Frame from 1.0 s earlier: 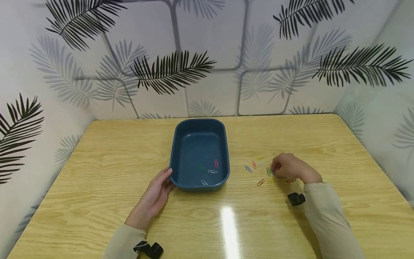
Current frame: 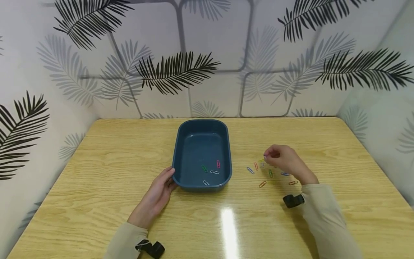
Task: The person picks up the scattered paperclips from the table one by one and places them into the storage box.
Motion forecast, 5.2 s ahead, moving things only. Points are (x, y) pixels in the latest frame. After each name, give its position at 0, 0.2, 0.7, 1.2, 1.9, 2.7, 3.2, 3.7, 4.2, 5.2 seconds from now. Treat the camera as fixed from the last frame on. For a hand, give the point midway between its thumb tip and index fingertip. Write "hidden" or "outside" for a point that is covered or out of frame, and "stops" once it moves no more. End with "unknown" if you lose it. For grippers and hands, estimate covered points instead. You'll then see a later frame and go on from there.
blue paperclip: (265, 158) (263, 157) (252, 161) (243, 162) (231, 170) (225, 173) (211, 170) stops
right hand: (261, 155) (259, 154) (249, 158) (242, 159) (231, 163) (226, 166) (226, 165) (242, 150) (284, 143) (287, 155)

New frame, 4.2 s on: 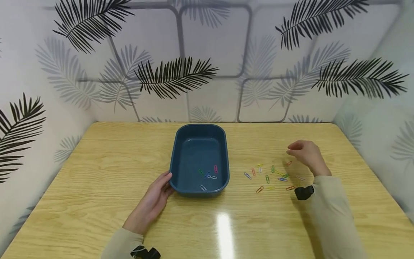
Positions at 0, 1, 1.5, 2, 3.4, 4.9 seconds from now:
pink paperclip: (289, 164) hidden hidden (280, 158) (240, 150) (193, 160)
right hand: (281, 148) (284, 160) (282, 161) (275, 154) (237, 148) (190, 152)

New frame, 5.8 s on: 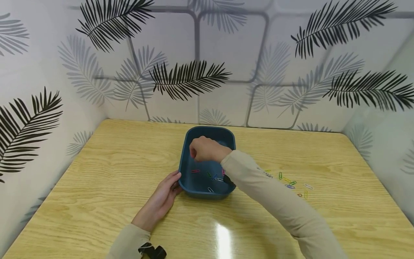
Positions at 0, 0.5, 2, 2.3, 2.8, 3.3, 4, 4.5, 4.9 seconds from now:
right hand: (196, 157) (195, 157) (242, 147) (251, 149) (264, 155) (282, 168) (281, 179) (283, 178) (284, 176)

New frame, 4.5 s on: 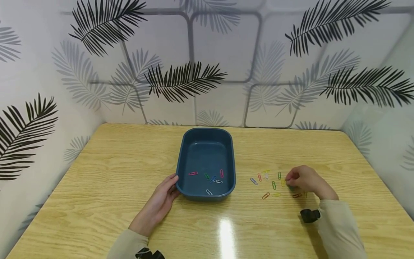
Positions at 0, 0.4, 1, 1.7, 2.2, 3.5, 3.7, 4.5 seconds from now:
blue paperclip: hidden (291, 185) (290, 184) (290, 183) (279, 176) (249, 169) (246, 169) hidden
right hand: (281, 178) (282, 176) (282, 175) (283, 173) (274, 168) (245, 163) (242, 161) (226, 150)

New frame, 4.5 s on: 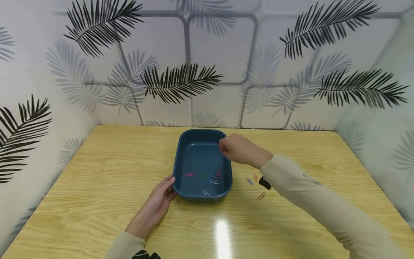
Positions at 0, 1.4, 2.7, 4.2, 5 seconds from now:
right hand: (223, 151) (197, 153) (197, 153) (234, 145) (241, 158)

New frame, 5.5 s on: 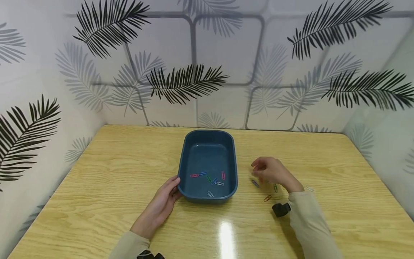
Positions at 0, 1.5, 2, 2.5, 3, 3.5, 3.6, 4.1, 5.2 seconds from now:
blue paperclip: (255, 183) hidden (254, 178) (251, 176) (245, 173) (242, 172) (241, 171) (230, 166) (215, 179)
right hand: (249, 167) (254, 175) (251, 172) (248, 170) (244, 167) (242, 165) (240, 165) (229, 161) (221, 157)

